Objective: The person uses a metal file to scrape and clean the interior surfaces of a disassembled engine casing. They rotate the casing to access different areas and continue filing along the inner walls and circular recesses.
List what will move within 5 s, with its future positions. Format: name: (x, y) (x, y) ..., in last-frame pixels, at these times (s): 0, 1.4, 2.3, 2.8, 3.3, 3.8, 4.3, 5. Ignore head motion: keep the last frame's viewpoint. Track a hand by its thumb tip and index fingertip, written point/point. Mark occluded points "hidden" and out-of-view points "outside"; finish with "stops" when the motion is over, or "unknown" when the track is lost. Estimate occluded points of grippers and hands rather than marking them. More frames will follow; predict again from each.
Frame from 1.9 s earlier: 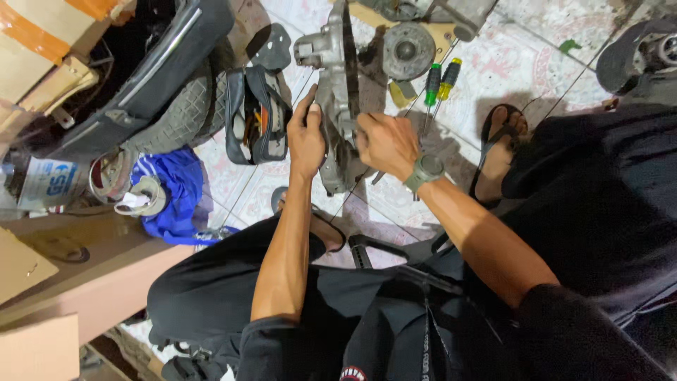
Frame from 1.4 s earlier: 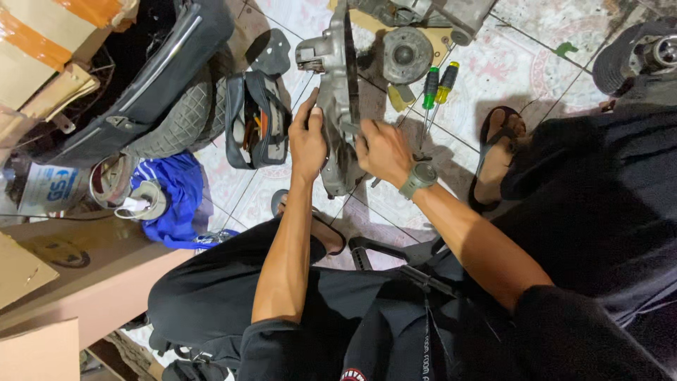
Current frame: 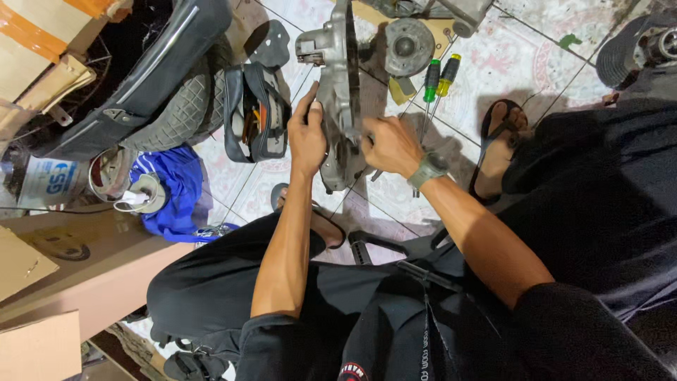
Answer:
grey metal engine casing: (338, 99) (336, 100) (333, 101) (332, 100) (335, 102) (323, 105) stops
flat metal file: (360, 133) (357, 140) (362, 148) (369, 159) (364, 158) (343, 152) (353, 164) (350, 168)
left hand: (317, 107)/(318, 84) (311, 103)/(312, 83) (311, 100)/(311, 81) (307, 102)/(307, 83) (317, 101)/(312, 84) (307, 110)/(301, 90) (300, 112)/(293, 93) (297, 108)/(292, 91)
right hand: (365, 141)/(372, 142) (359, 151)/(366, 150) (366, 150)/(370, 157) (366, 160)/(373, 161) (365, 163)/(369, 161) (343, 159)/(352, 163) (354, 170)/(361, 172) (349, 170)/(357, 173)

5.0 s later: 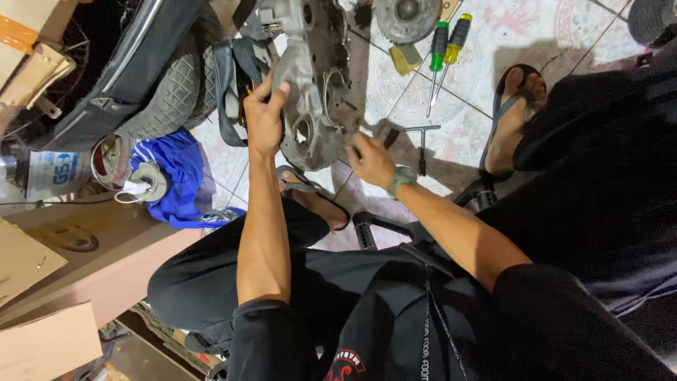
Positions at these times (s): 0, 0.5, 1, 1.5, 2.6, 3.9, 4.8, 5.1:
flat metal file: (349, 146) (355, 148) (351, 139) (363, 147) (357, 149) (356, 143) (347, 148) (345, 158)
left hand: (285, 84)/(279, 65) (281, 88)/(276, 66) (283, 83)/(275, 63) (283, 81)/(276, 60) (279, 83)/(271, 63) (300, 81)/(288, 60) (292, 85)/(280, 66) (292, 77)/(283, 57)
right hand: (348, 148)/(357, 152) (356, 154)/(363, 158) (357, 145)/(359, 148) (363, 149)/(369, 152) (353, 149)/(363, 154) (348, 147)/(349, 147) (342, 150)/(343, 149) (341, 156)/(345, 162)

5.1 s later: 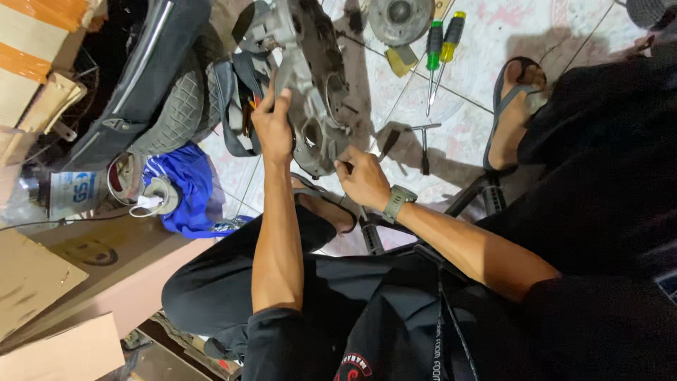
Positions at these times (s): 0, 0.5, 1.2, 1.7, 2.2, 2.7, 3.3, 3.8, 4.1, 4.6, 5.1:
flat metal file: (344, 163) (352, 163) (353, 149) (342, 128) (337, 119) (340, 115) (339, 122) (346, 131) (344, 133) (332, 112) (332, 116)
right hand: (340, 162)/(344, 167) (346, 166)/(348, 165) (344, 150)/(347, 148) (334, 131)/(336, 129) (331, 122)/(335, 119) (343, 121)/(345, 119) (338, 126)/(342, 131) (351, 141)/(360, 139) (348, 142)/(361, 143) (341, 104)/(342, 112) (334, 120)/(340, 124)

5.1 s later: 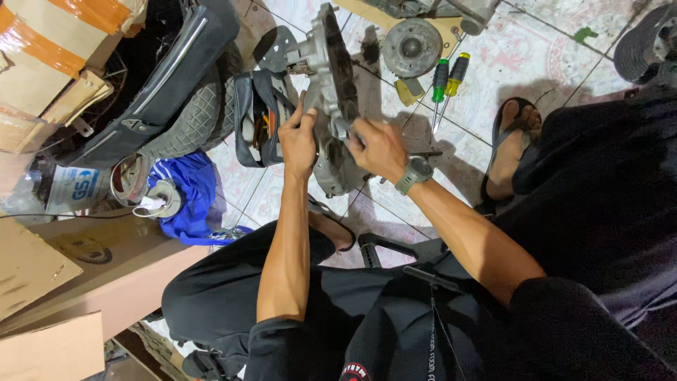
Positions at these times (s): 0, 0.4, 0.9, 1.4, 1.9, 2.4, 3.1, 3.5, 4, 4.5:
flat metal file: (350, 132) (364, 118) (337, 96) (323, 92) (311, 91) (337, 97) (363, 104) (362, 105) (350, 75) (342, 58)
left hand: (314, 113)/(306, 96) (331, 119)/(312, 98) (338, 127)/(324, 113) (343, 129)/(331, 114) (338, 127)/(330, 113) (338, 127)/(326, 112) (339, 126)/(324, 112) (340, 130)/(326, 116) (342, 136)/(335, 119) (342, 138)/(333, 121)
right hand: (352, 136)/(357, 140) (365, 122)/(361, 116) (353, 105)/(347, 103) (331, 99)/(339, 100) (324, 91)/(334, 94) (352, 108)/(358, 107) (371, 113)/(379, 119) (374, 122)/(368, 118) (363, 79)/(358, 75) (350, 57)/(353, 56)

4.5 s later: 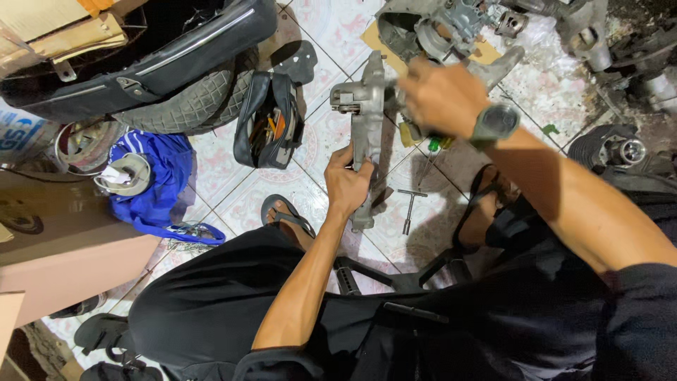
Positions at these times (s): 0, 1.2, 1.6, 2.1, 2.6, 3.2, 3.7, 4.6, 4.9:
flat metal file: (398, 91) (390, 101) (384, 100) (382, 98) (392, 100) (395, 112) (374, 120) (404, 132) (409, 131)
right hand: (407, 92)/(407, 92) (397, 118)/(396, 114) (393, 107)/(394, 109) (386, 110)/(388, 113) (395, 113)/(398, 114) (399, 124)/(403, 121) (393, 139)/(390, 138) (419, 145)/(424, 153) (425, 145)/(429, 148)

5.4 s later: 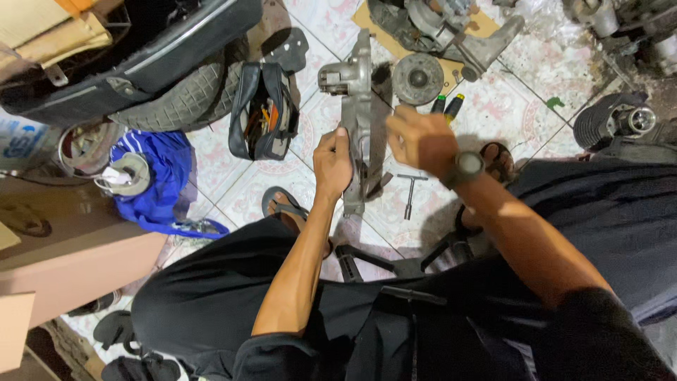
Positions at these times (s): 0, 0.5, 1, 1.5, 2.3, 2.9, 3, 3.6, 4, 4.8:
flat metal file: (388, 128) (384, 131) (374, 149) (374, 139) (370, 162) stops
left hand: (340, 131)/(352, 140) (336, 134)/(345, 149) (332, 129)/(340, 147) (331, 132)/(341, 147) (334, 127)/(343, 140) (333, 126)/(342, 135) (333, 126)/(343, 137) (332, 127)/(342, 140) (332, 126)/(342, 142) (326, 126)/(337, 143)
right hand: (391, 133)/(394, 135) (384, 137)/(390, 139) (381, 157)/(389, 168) (384, 150)/(393, 163) (381, 159)/(358, 135) (381, 160)/(361, 133) (380, 163)/(363, 141) (377, 158)/(365, 149) (380, 165)/(361, 136) (379, 168)/(366, 155)

